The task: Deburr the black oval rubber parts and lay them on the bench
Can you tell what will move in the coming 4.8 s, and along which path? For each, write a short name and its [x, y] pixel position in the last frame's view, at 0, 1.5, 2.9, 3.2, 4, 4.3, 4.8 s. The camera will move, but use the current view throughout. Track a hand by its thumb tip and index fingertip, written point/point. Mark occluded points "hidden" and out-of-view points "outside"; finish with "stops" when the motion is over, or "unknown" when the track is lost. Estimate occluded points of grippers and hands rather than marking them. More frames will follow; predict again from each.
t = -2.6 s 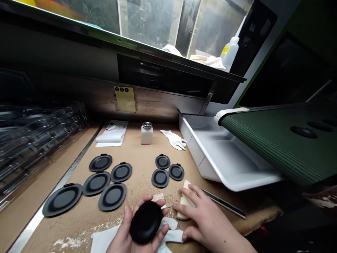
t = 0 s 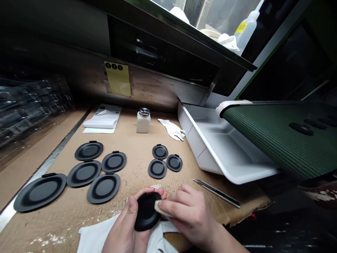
black oval rubber part: [147, 211] [148, 211] [142, 215] [145, 214] [141, 212] [138, 217] [146, 209]
beige half-round felt pad: [162, 208] [148, 232] [144, 199] [169, 196] [137, 215] [138, 200] [130, 224]
left hand: [135, 194]/[151, 190] [137, 195]/[151, 190] [131, 196]/[148, 185] [125, 197]/[147, 186] [121, 199]/[146, 191] [127, 197]/[147, 189] [121, 198]/[149, 193]
right hand: [166, 208]/[157, 204] [160, 234]/[147, 230] [145, 210]/[137, 199] [163, 198]/[160, 188] [144, 228]/[138, 214] [141, 217]/[136, 206] [136, 227]/[130, 213]

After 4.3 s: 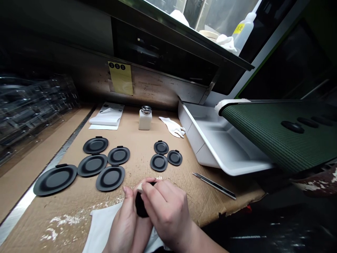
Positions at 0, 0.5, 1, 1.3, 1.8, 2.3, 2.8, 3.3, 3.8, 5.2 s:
black oval rubber part: [142, 202] [149, 196] [144, 204] [149, 200] [151, 199] [151, 198] [152, 197] [152, 199] [153, 201] [148, 197]
beige half-round felt pad: [143, 186] [137, 206] [143, 185] [153, 214] [159, 203] [150, 209] [159, 200] [178, 182] [157, 189] [187, 202]
left hand: [132, 185]/[150, 179] [128, 186]/[152, 182] [133, 186]/[150, 185] [128, 184]/[154, 180] [136, 186]/[154, 180] [139, 185]/[155, 181] [138, 184]/[155, 181] [139, 183]/[156, 179] [143, 183]/[156, 179] [137, 185]/[152, 175]
right hand: [146, 200]/[141, 191] [142, 208]/[136, 197] [147, 196]/[142, 189] [161, 221]/[155, 214] [162, 210]/[156, 202] [158, 219]/[152, 209] [164, 208]/[158, 199] [183, 184]/[177, 181] [164, 193]/[158, 189] [207, 184]/[203, 177]

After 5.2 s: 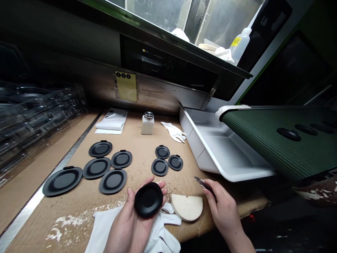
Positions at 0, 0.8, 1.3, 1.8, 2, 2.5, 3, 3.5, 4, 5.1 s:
black oval rubber part: [148, 200] [151, 207] [154, 210] [155, 212] [156, 211] [152, 206] [151, 201] [158, 202] [167, 208] [165, 207]
beige half-round felt pad: [187, 207] [181, 206] [161, 200] [163, 201] [177, 193] [190, 203] stops
slim metal utility knife: [208, 188] [218, 189] [218, 189] [218, 189] [218, 189] [217, 188] [210, 185] [189, 196] [195, 206] [202, 187]
left hand: [139, 188]/[153, 178] [142, 188]/[159, 185] [148, 188]/[163, 185] [151, 190]/[164, 185] [152, 189]/[164, 186] [146, 189]/[159, 186] [140, 187]/[152, 177] [161, 206]/[161, 186] [178, 217]/[175, 194] [176, 212]/[172, 189]
right hand: [207, 189]/[203, 182] [183, 221]/[172, 200] [162, 199]/[160, 200] [165, 195]/[158, 198] [177, 191]/[169, 193] [205, 194]/[200, 184] [211, 188]/[206, 180] [194, 202]/[185, 190] [205, 211]/[193, 199] [208, 189]/[201, 185]

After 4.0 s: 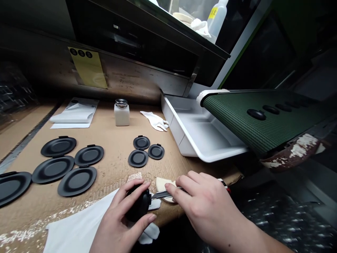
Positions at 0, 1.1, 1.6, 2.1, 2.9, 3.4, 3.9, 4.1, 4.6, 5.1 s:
black oval rubber part: [138, 202] [136, 202] [133, 207] [154, 167] [137, 155] stops
slim metal utility knife: [167, 194] [181, 174] [195, 173] stops
black oval rubber part: [138, 159] [138, 159] [138, 159] [138, 159] [140, 153] [128, 143] [113, 132] [89, 136] [88, 139] [88, 139]
black oval rubber part: [256, 114] [256, 114] [256, 114] [256, 114] [256, 114] [253, 113] [262, 106] [264, 115] [152, 220] [123, 201]
right hand: [179, 197]/[167, 187] [185, 175]/[180, 172] [139, 188]/[138, 188] [155, 156]/[160, 157] [292, 105]/[282, 102] [252, 113]/[250, 108] [253, 110]/[253, 100] [268, 130]/[263, 102] outside/[140, 221] [169, 196]/[157, 184]

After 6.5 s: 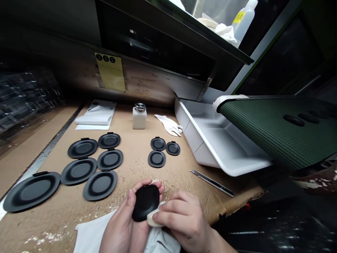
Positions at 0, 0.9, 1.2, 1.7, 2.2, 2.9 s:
beige half-round felt pad: [154, 218] [136, 213] [169, 193] [152, 178] [142, 216] [147, 213]
left hand: [134, 189]/[148, 182] [128, 189]/[149, 182] stops
right hand: [161, 222]/[152, 218] [145, 216]/[133, 211] [172, 201]/[163, 192] [159, 189]/[153, 177] [149, 226]/[142, 215] [160, 226]/[150, 213]

